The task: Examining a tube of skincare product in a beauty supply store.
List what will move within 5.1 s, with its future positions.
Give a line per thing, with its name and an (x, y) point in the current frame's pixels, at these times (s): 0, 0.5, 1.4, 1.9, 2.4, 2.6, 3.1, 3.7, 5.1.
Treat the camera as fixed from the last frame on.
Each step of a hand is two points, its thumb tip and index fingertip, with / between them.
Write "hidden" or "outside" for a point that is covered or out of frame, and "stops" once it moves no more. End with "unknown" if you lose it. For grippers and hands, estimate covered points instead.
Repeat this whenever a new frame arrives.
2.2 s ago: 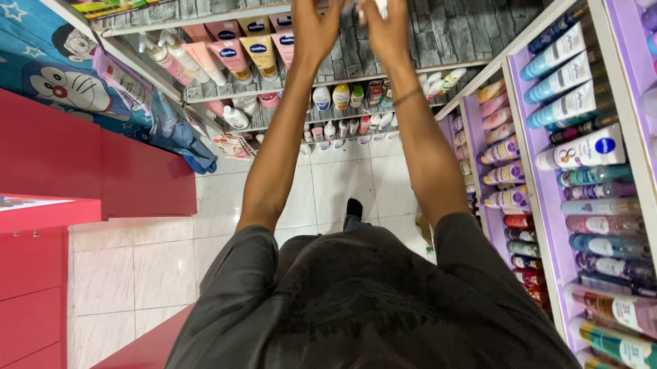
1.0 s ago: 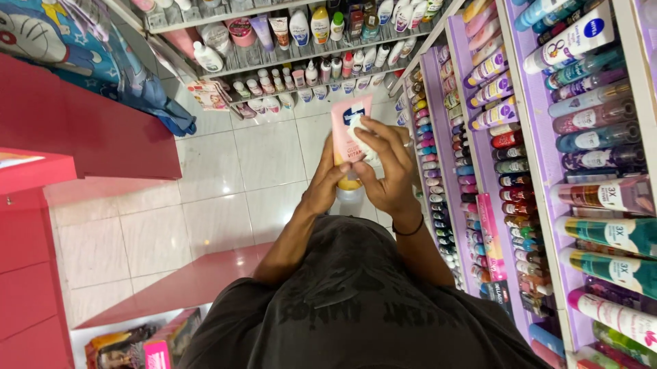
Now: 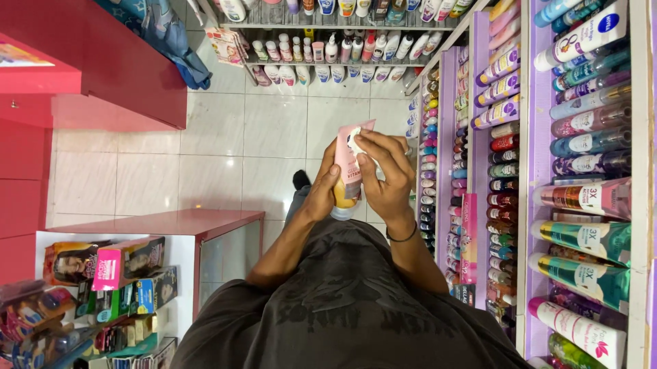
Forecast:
pink Vaseline lotion tube: (349, 169) (340, 174) (270, 162) (247, 147) (230, 143) (230, 141) (223, 145) (230, 143) (319, 96)
crumpled white tissue: (356, 141) (345, 142) (259, 125) (235, 111) (214, 108) (201, 105) (208, 114) (251, 110) (333, 139)
left hand: (335, 168)/(343, 135) (323, 172)/(332, 139) (254, 157)/(270, 125) (230, 142)/(251, 111) (211, 137)/(234, 108) (217, 139)/(239, 110) (207, 142)/(231, 113) (212, 134)/(241, 108) (298, 92)/(310, 65)
right hand: (359, 152)/(354, 137) (348, 154)/(341, 140) (262, 135)/(256, 122) (238, 124)/(230, 110) (218, 119)/(208, 104) (202, 123)/(195, 108) (210, 125)/(205, 114) (251, 121)/(248, 109) (337, 150)/(331, 140)

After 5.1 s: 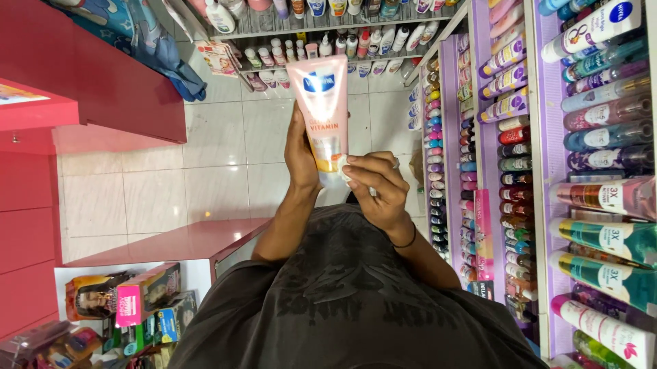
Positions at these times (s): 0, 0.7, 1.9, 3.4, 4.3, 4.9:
pink Vaseline lotion tube: (324, 120) (371, 102) (392, 120) (321, 121) (280, 133) (259, 141)
crumpled white tissue: (344, 166) (387, 153) (421, 125) (336, 104) (288, 88) (229, 84)
left hand: (302, 119)/(312, 89) (344, 95)/(369, 72) (372, 108)/(377, 77) (300, 112)/(305, 74) (261, 124)/(268, 89) (240, 131)/(246, 93)
right hand: (349, 176)/(342, 167) (390, 164)/(389, 157) (424, 132)/(420, 123) (336, 114)/(325, 100) (294, 103)/(287, 91) (244, 103)/(226, 96)

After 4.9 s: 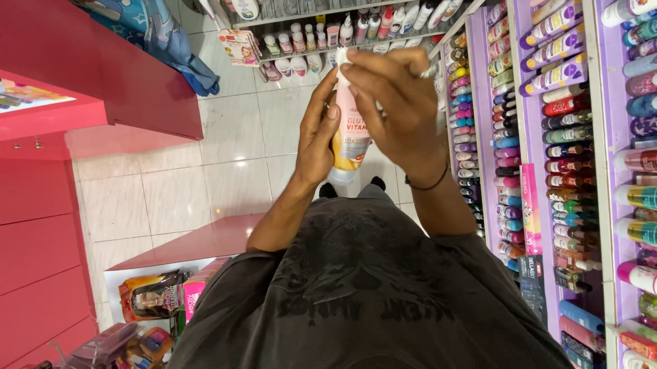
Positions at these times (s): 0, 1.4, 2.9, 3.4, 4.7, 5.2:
pink Vaseline lotion tube: (352, 121) (333, 109) (340, 117) (332, 115) (349, 124) (345, 114)
crumpled white tissue: (343, 58) (334, 97) (331, 76) (323, 70) (343, 76) (336, 117)
left hand: (336, 112)/(337, 72) (312, 106)/(312, 65) (322, 131)/(337, 75) (303, 114)/(334, 73) (316, 113)/(341, 76) (311, 110)/(333, 69)
right hand: (350, 79)/(346, 71) (346, 119)/(334, 107) (338, 99)/(331, 95) (333, 94)/(322, 87) (350, 90)/(343, 86) (346, 129)/(342, 126)

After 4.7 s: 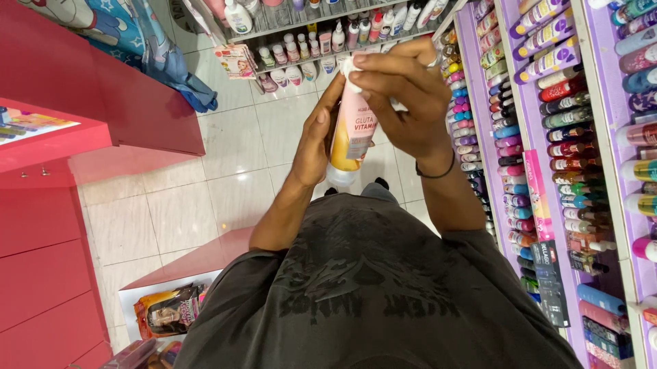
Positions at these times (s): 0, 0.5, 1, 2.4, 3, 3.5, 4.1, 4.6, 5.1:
pink Vaseline lotion tube: (357, 121) (354, 111) (340, 100) (350, 64) (404, 38) (434, 35) (466, 40) (472, 42) (458, 28)
crumpled white tissue: (351, 74) (346, 114) (328, 144) (346, 120) (393, 99) (434, 54) outside (479, 28) (452, 99)
left hand: (325, 112)/(346, 76) (321, 110)/(339, 69) (310, 98)/(316, 56) (316, 68)/(351, 48) (396, 57)/(396, 17) (423, 43)/(423, 6) (456, 46)/(458, 11) (457, 60)/(465, 15) (450, 51)/(443, 13)
right hand: (358, 86)/(352, 82) (356, 125)/(352, 123) (339, 156)/(334, 154) (369, 135)/(350, 129) (411, 117)/(397, 104) (446, 63)/(439, 57) outside (495, 31)/(494, 31) (469, 103)/(462, 104)

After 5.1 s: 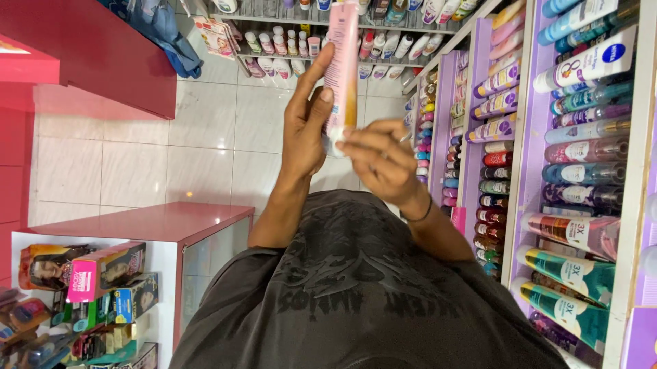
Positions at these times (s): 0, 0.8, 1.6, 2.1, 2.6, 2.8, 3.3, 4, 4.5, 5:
pink Vaseline lotion tube: (342, 74) (343, 87) (334, 81) (298, 85) (269, 61) (268, 62) (238, 48) (201, 38) (180, 35) (189, 38)
crumpled white tissue: (336, 140) (342, 147) (346, 153) (325, 153) (292, 144) (282, 134) (260, 125) (219, 112) (214, 113) (202, 111)
left hand: (332, 94)/(328, 55) (346, 112)/(329, 61) (319, 104)/(329, 69) (286, 102)/(298, 70) (246, 77)/(268, 53) (240, 76)/(268, 58) (208, 49)/(249, 41) (174, 47)/(196, 16) (169, 54)/(156, 6) (167, 50)/(181, 12)
right hand: (353, 148)/(341, 148) (355, 155)/(346, 151) (353, 167)/(347, 160) (331, 164)/(327, 156) (297, 153)/(294, 147) (288, 140)/(286, 135) (264, 131)/(261, 126) (224, 120)/(219, 116) (220, 124)/(212, 117) (214, 124)/(196, 116)

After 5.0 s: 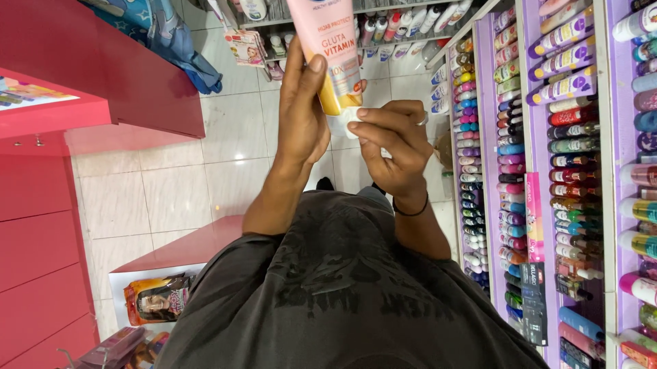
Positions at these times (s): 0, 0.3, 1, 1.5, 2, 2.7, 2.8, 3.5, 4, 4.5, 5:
pink Vaseline lotion tube: (334, 49) (333, 51) (332, 58) (322, 53) (317, 52) (304, 46) (298, 41) (336, 69) (366, 81) (410, 92) (443, 103)
crumpled white tissue: (351, 121) (356, 120) (344, 125) (343, 120) (333, 120) (339, 116) (337, 123) (354, 119) (377, 116) (413, 85) (454, 99)
left hand: (320, 65)/(318, 25) (333, 76)/(331, 38) (343, 79)/(326, 39) (328, 68)/(312, 37) (327, 66)/(304, 36) (300, 58)/(305, 30) (285, 53)/(295, 15) (309, 83)/(338, 78) (343, 95)/(352, 66) (392, 103)/(407, 80) (440, 118)/(426, 82)
right hand: (358, 131)/(351, 127) (364, 131)/(356, 126) (353, 135)/(343, 128) (353, 130)/(343, 124) (343, 134)/(333, 127) (345, 127)/(338, 118) (341, 131)/(336, 125) (362, 127)/(351, 120) (385, 125)/(374, 118) (426, 95)/(415, 90) (459, 112)/(454, 99)

